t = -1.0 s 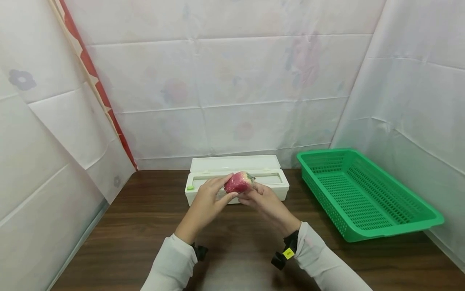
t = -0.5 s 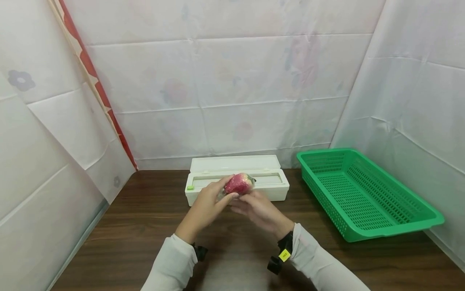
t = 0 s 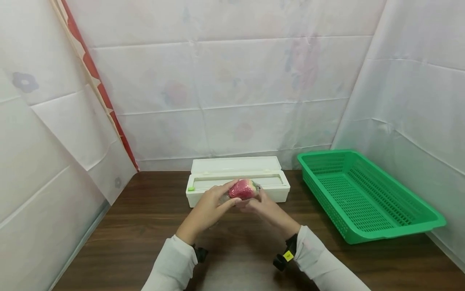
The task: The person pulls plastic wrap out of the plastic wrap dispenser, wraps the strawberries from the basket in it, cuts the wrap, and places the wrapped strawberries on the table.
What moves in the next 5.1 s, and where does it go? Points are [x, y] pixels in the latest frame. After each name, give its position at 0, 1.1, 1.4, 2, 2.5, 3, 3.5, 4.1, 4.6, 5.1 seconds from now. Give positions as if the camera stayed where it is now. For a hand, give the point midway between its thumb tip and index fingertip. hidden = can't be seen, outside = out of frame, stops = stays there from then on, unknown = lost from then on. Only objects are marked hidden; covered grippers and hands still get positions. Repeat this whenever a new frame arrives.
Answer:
left hand: [233, 191] [229, 189] [226, 185] [225, 180] [225, 185] [226, 190] [230, 188] [236, 197] stops
right hand: [234, 192] [242, 184] [242, 182] [242, 181] [242, 182] [240, 185] [238, 188] [235, 192] [239, 185] [237, 189]

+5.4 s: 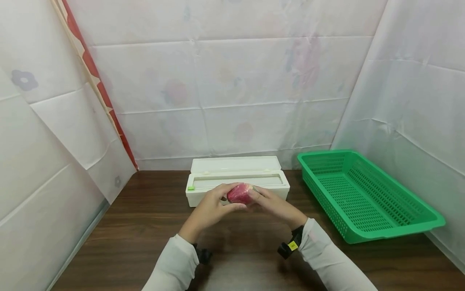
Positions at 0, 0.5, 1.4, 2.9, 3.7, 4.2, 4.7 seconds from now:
plastic-wrapped red strawberry: [240, 194] [240, 195] [243, 189] [244, 192] [244, 194] [247, 204] [246, 216]
left hand: [239, 197] [235, 197] [228, 188] [233, 191] [235, 198] [231, 206] [231, 219]
right hand: [236, 193] [238, 201] [242, 195] [243, 193] [244, 196] [245, 207] [244, 219]

